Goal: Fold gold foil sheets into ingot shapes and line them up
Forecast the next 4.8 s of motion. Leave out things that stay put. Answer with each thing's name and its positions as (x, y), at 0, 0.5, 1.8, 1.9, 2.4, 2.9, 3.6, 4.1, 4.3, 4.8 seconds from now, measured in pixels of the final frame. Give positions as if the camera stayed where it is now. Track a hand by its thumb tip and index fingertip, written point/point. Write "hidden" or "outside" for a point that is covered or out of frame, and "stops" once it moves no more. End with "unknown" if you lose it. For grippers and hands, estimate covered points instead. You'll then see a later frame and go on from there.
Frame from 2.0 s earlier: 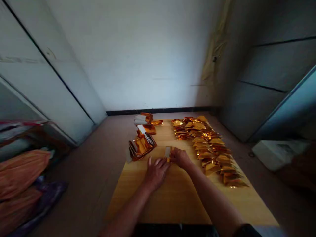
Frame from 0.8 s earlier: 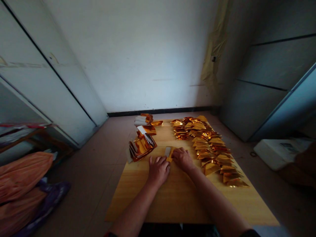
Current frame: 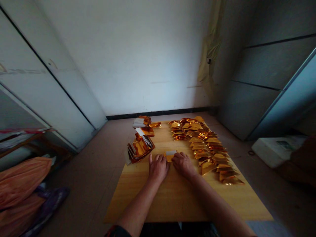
right hand: (173, 162)/(173, 164) (174, 164)/(174, 165) (176, 161)/(174, 162) (176, 162)/(174, 162) (176, 161)/(176, 162) (176, 160)/(176, 163) (177, 158)/(175, 157) (176, 159)/(174, 157) (177, 160)/(175, 160) (177, 158)/(177, 160)

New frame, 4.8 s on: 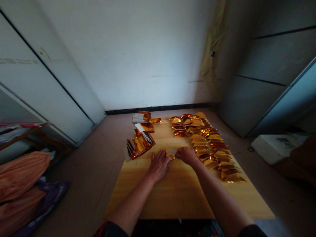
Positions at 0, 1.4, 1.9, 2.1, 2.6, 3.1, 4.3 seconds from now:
right hand: (178, 155)/(177, 156) (179, 154)/(178, 154) (177, 156)/(178, 153) (180, 154)/(177, 153) (177, 162)/(173, 164) (175, 162)/(173, 161) (171, 159)/(169, 159)

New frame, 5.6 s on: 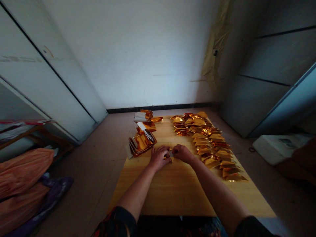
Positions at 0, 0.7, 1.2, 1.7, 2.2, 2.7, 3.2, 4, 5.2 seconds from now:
left hand: (170, 160)/(169, 158) (171, 158)/(170, 156) (169, 157)/(170, 156) (168, 158)/(172, 153) (169, 157)/(172, 152) (167, 155)/(170, 155) (166, 153)/(171, 149) (166, 152)/(167, 152) (167, 156)/(171, 154)
right hand: (176, 155)/(173, 154) (176, 158)/(172, 158) (172, 164)/(172, 165) (178, 160)/(176, 161) (177, 159)/(177, 160) (181, 157)/(178, 158) (181, 154)/(180, 155) stops

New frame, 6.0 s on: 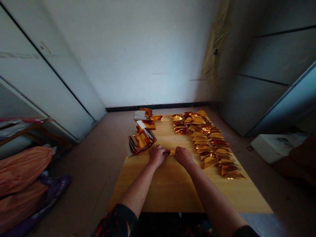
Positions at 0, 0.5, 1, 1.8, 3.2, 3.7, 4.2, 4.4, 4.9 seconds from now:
left hand: (166, 153)/(169, 152) (165, 153)/(169, 151) (165, 153)/(169, 152) (165, 153)/(169, 152) (162, 154)/(166, 152) (163, 153)/(166, 149) (161, 153)/(163, 150) (160, 153)/(164, 150) (162, 157)/(166, 156)
right hand: (177, 153)/(176, 153) (168, 153)/(176, 151) (174, 155)/(177, 151) (182, 155)/(180, 154) (165, 152)/(170, 151) (172, 153)/(170, 151) (166, 154)/(170, 148) stops

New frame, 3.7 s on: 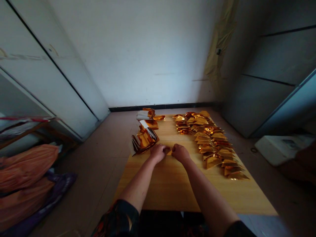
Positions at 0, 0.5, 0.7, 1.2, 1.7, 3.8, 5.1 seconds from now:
gold foil sheet: (168, 151) (168, 149) (168, 149) (168, 151) (170, 152) (177, 152) (176, 151)
left hand: (165, 153)/(168, 149) (163, 152)/(165, 149) (162, 153)/(166, 149) (164, 156)/(168, 155) (165, 157)/(167, 156) (173, 152)/(176, 150) (173, 152)/(173, 151)
right hand: (174, 153)/(173, 151) (168, 154)/(173, 148) (170, 152)/(173, 148) (169, 153)/(173, 148) (174, 150)/(176, 147) (186, 153)/(185, 153) (181, 151)/(178, 151)

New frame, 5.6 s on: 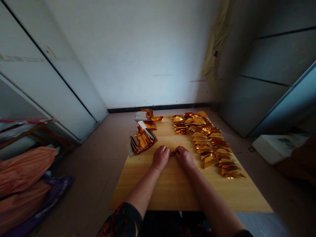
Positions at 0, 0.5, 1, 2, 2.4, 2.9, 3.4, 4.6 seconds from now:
left hand: (168, 151)/(168, 153) (166, 150)/(168, 150) (166, 150)/(169, 150) (165, 150)/(169, 147) (164, 150)/(167, 146) (164, 150)/(165, 145) (163, 150)/(165, 144) (163, 153)/(166, 147)

